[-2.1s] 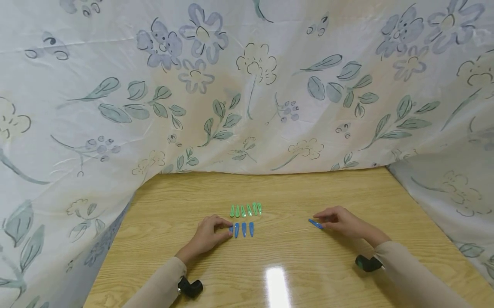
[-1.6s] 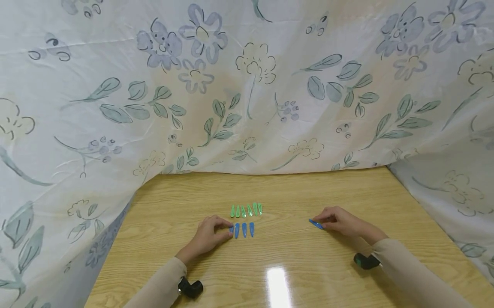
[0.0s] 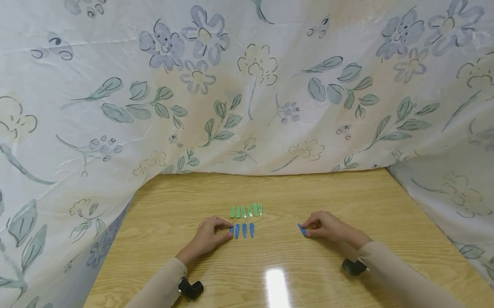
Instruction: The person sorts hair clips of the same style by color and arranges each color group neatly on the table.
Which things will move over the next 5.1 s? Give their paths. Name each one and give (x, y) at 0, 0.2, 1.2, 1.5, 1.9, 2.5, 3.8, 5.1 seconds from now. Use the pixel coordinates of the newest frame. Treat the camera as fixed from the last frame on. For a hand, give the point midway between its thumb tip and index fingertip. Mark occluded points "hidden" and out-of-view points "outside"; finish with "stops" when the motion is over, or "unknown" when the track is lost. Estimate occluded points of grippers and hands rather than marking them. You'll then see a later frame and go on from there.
blue hair clip: (303, 230) (301, 230) (285, 229) (281, 230) (274, 230) (267, 230) (256, 228) (257, 229)
right hand: (306, 232) (303, 233) (287, 232) (283, 232) (276, 233) (269, 233) (258, 231) (261, 229)

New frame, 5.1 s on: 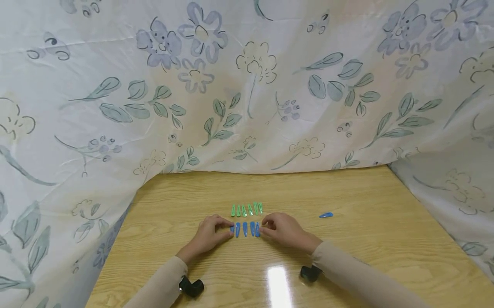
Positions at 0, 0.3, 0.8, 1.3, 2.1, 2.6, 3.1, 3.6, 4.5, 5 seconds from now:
right hand: (262, 230) (268, 228) (285, 223) (298, 218) (312, 214) (321, 213) (327, 215) (330, 217) (322, 217) (318, 218)

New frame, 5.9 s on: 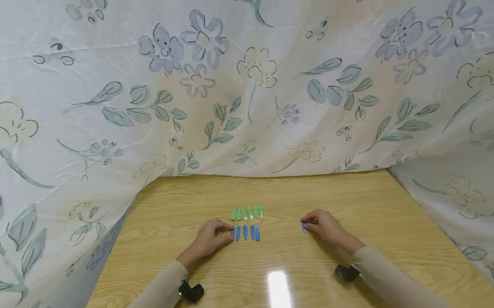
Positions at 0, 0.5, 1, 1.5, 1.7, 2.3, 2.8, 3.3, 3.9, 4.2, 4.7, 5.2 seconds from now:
blue hair clip: (304, 226) (298, 228) (289, 230) (281, 231) (278, 231) (275, 233) (271, 236) (267, 236) (267, 234) (266, 234) (266, 235) hidden
right hand: (305, 225) (298, 227) (289, 230) (282, 231) (279, 231) (275, 232) (271, 234) (266, 235) stops

